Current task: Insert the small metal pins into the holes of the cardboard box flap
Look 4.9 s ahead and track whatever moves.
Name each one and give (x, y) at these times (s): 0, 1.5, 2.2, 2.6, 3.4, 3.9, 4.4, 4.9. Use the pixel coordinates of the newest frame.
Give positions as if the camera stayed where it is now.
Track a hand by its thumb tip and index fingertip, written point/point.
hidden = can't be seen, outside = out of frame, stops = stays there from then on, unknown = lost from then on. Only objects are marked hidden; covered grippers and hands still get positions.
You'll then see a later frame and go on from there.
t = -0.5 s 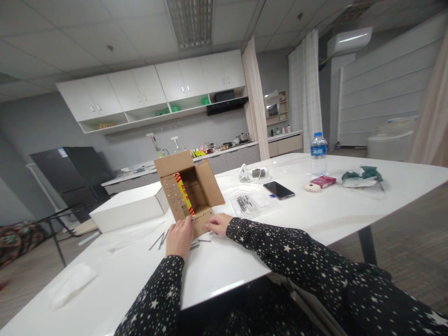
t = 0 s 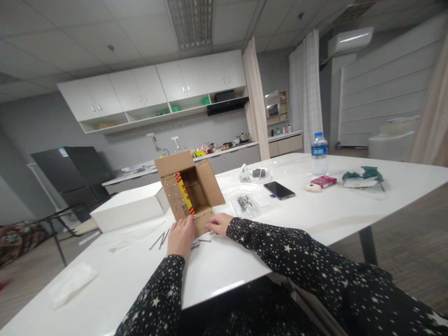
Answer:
left hand: (194, 223)/(194, 221) (194, 223)/(194, 220) (195, 222)/(195, 223) (194, 222)/(195, 222) (196, 225)/(197, 224) (205, 236)/(206, 236) (206, 238)/(206, 238) (204, 240)/(206, 240)

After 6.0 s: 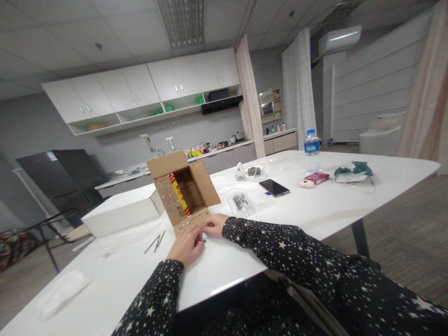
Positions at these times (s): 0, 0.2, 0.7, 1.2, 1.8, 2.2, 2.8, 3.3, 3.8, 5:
small metal pin: hidden hidden hidden hidden (197, 236) (196, 234) (194, 224) (192, 219) stops
left hand: (199, 242)/(200, 242) (200, 241)/(200, 242) (201, 241)/(201, 242) (200, 242)/(200, 242) (199, 240)/(202, 239) (198, 236)/(201, 236) (195, 227)/(198, 223) (191, 225)/(191, 221) stops

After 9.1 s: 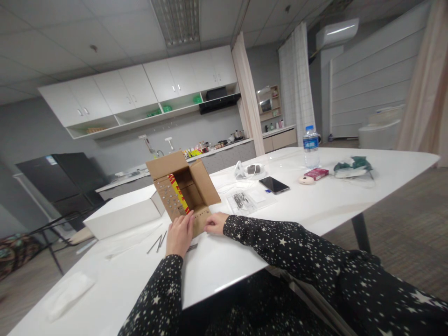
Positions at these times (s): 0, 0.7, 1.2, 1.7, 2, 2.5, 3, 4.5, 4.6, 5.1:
left hand: (193, 220)/(193, 212) (191, 220)/(194, 218) (190, 221)/(192, 219) (189, 220)/(188, 219) (189, 220)/(188, 220) (190, 223)/(190, 222) (201, 230)/(202, 230) (201, 235)/(203, 235) (201, 235)/(203, 235) (201, 232)/(197, 236)

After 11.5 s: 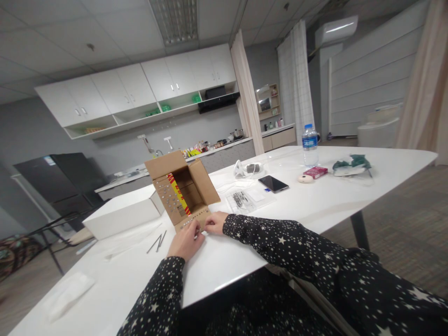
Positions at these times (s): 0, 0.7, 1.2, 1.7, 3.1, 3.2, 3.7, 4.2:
small metal pin: (196, 232) (195, 221) (194, 219) stops
left hand: (200, 234)/(199, 232) (196, 224)/(198, 220) stops

